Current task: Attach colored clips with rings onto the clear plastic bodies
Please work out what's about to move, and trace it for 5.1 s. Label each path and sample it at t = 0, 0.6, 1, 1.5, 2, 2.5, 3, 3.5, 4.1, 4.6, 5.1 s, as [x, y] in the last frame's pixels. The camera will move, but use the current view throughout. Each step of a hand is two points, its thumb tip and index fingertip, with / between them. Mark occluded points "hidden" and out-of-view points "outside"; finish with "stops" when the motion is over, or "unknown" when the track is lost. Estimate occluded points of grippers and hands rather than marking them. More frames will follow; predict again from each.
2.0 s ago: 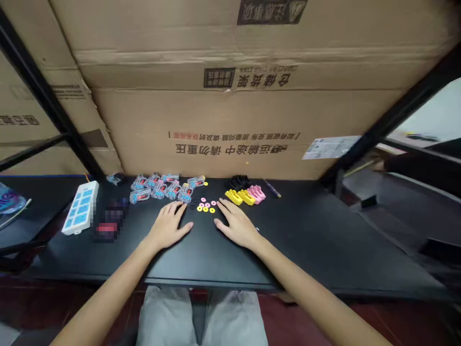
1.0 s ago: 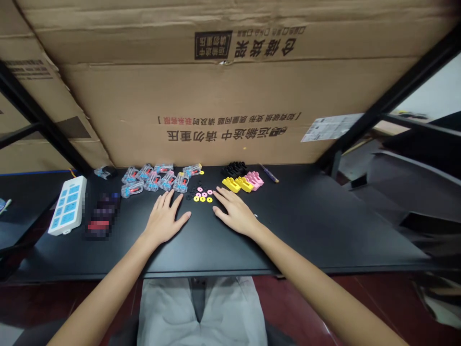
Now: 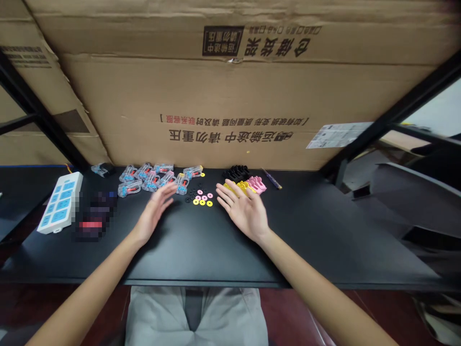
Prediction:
yellow plastic clip: [233, 189] [233, 189] [233, 189] [233, 189] [229, 188] [205, 203] [202, 218] [202, 211] stops
left hand: [160, 194]/[176, 181] [163, 191]/[172, 179] [182, 218]/[185, 203] [189, 184]/[190, 172] [183, 190]/[188, 183] [210, 222]/[210, 193] [202, 233]/[209, 209] [206, 226]/[208, 200] stops
right hand: [235, 191]/[224, 176] [238, 191]/[227, 177] [213, 213]/[211, 196] [215, 213]/[211, 197] [233, 183]/[234, 186] [205, 199]/[210, 206] [209, 206]/[208, 203] [217, 202]/[213, 204] [202, 206]/[199, 204] [201, 205]/[202, 205] [211, 185]/[213, 189]

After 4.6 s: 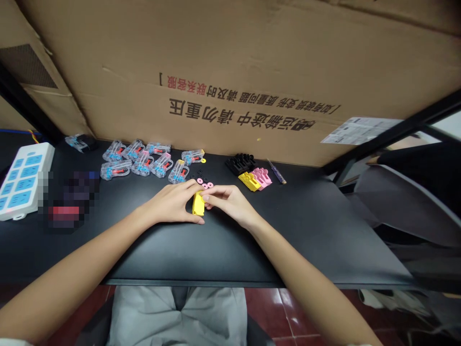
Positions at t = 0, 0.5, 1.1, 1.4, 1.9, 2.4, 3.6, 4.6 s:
yellow plastic clip: [198, 204] [200, 205] [200, 204] [206, 208] [205, 212] [200, 207] [204, 205] [208, 201]
small yellow ring: [204, 161] [204, 161] hidden hidden hidden [212, 193] hidden hidden
left hand: [203, 222]/[208, 192] [202, 222]/[208, 190] [204, 221]/[211, 193] [207, 228]/[214, 198] [202, 230]/[213, 201] [204, 227]/[192, 206] [201, 211]/[192, 202] [179, 190]/[169, 193]
right hand: [201, 198]/[201, 196] [214, 174]/[214, 178] [218, 178]/[212, 179] [219, 183]/[217, 184] [217, 194]/[221, 194] [209, 195]/[209, 192] [205, 201]/[205, 195] [209, 198]/[209, 192]

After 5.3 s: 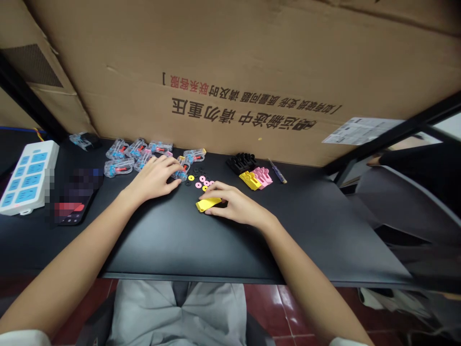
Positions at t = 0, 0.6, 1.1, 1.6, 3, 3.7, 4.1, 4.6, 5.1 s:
yellow plastic clip: [208, 204] [210, 202] [210, 202] [222, 184] [208, 187] [213, 183] [213, 184] stops
clear plastic body with blue and red parts: [180, 170] [178, 182] [178, 187] [190, 188] [193, 184] [200, 182] [201, 187] [200, 185] [199, 184]
left hand: [181, 179]/[186, 170] [182, 196]/[176, 193] [186, 202]/[181, 168] [196, 203]/[201, 176] [197, 196]/[199, 185] [203, 195]/[203, 185] [204, 184]/[201, 190] [203, 178]/[199, 183] [197, 175]/[197, 182]
right hand: [204, 212]/[198, 202] [207, 211]/[200, 200] [207, 212]/[202, 202] [222, 173]/[215, 180] [202, 192]/[207, 190] [208, 186]/[208, 164] [210, 187]/[208, 167] [206, 190]/[208, 166] [202, 194]/[207, 166]

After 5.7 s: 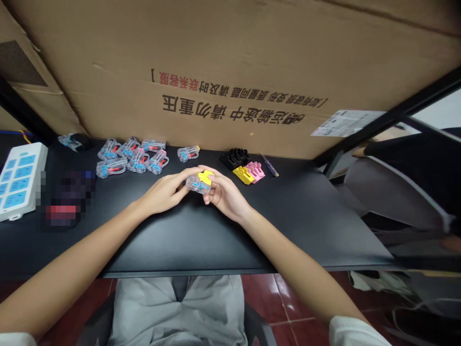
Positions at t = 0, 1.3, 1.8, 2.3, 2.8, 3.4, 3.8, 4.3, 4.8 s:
yellow plastic clip: [205, 178] [204, 179] [210, 171] [210, 168] [212, 164] [213, 162] [206, 171] [220, 163] [219, 158]
clear plastic body with blue and red parts: [197, 184] [197, 170] [196, 163] [194, 162] [203, 161] [196, 157] [198, 166] [214, 162] [214, 156]
left hand: [193, 186]/[203, 169] [201, 182]/[192, 187] [194, 172]/[188, 183] [189, 165]/[184, 179] [199, 180]/[197, 184] [193, 171]/[187, 182] [198, 183]/[193, 192] [185, 178]/[187, 179] [185, 179]/[187, 182]
right hand: [207, 176]/[199, 169] [201, 179]/[201, 192] [211, 169]/[211, 187] [214, 166]/[216, 185] [208, 169]/[210, 188] [217, 164]/[218, 180] [200, 178]/[197, 181] [217, 162]/[220, 159] [216, 171]/[213, 160]

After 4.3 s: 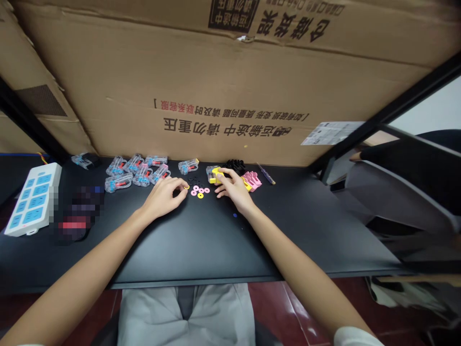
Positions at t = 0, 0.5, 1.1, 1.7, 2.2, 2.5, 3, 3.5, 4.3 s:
yellow plastic clip: [246, 185] [246, 185] [246, 185] [246, 185] [246, 185] [246, 185] [237, 190] [192, 209] [192, 208]
clear plastic body with blue and red parts: [188, 166] [188, 166] [188, 166] [192, 165] [181, 186] [177, 204] [174, 203] hidden hidden
left hand: [186, 190]/[188, 191] [186, 191]/[188, 194] [187, 189]/[189, 192] [199, 173]/[196, 172] [176, 191]/[186, 188] [178, 209]/[184, 204] [181, 199]/[180, 203] [196, 225]/[195, 202] [197, 223]/[197, 200]
right hand: [215, 174]/[217, 171] [215, 182]/[212, 172] [209, 184]/[205, 171] [211, 187]/[209, 171] [209, 187]/[208, 172] [217, 180]/[215, 167] [236, 185]/[239, 191] [196, 199]/[199, 208] [195, 200]/[195, 204]

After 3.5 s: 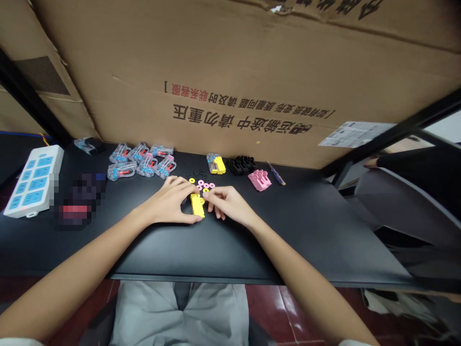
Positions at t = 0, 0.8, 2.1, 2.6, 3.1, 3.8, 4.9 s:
small yellow ring: [192, 181] [192, 181] hidden hidden hidden [192, 182] [194, 191]
left hand: [200, 220]/[200, 197] [201, 219]/[203, 195] [203, 218]/[205, 184] [202, 217]/[205, 184] [203, 218]/[205, 186] [193, 189]/[192, 187] [191, 219]/[194, 198]
right hand: [202, 194]/[204, 204] [201, 196]/[201, 199] [200, 192]/[201, 194] [199, 193]/[201, 197] [198, 193]/[200, 192] [209, 186]/[203, 186] [196, 194]/[191, 193]

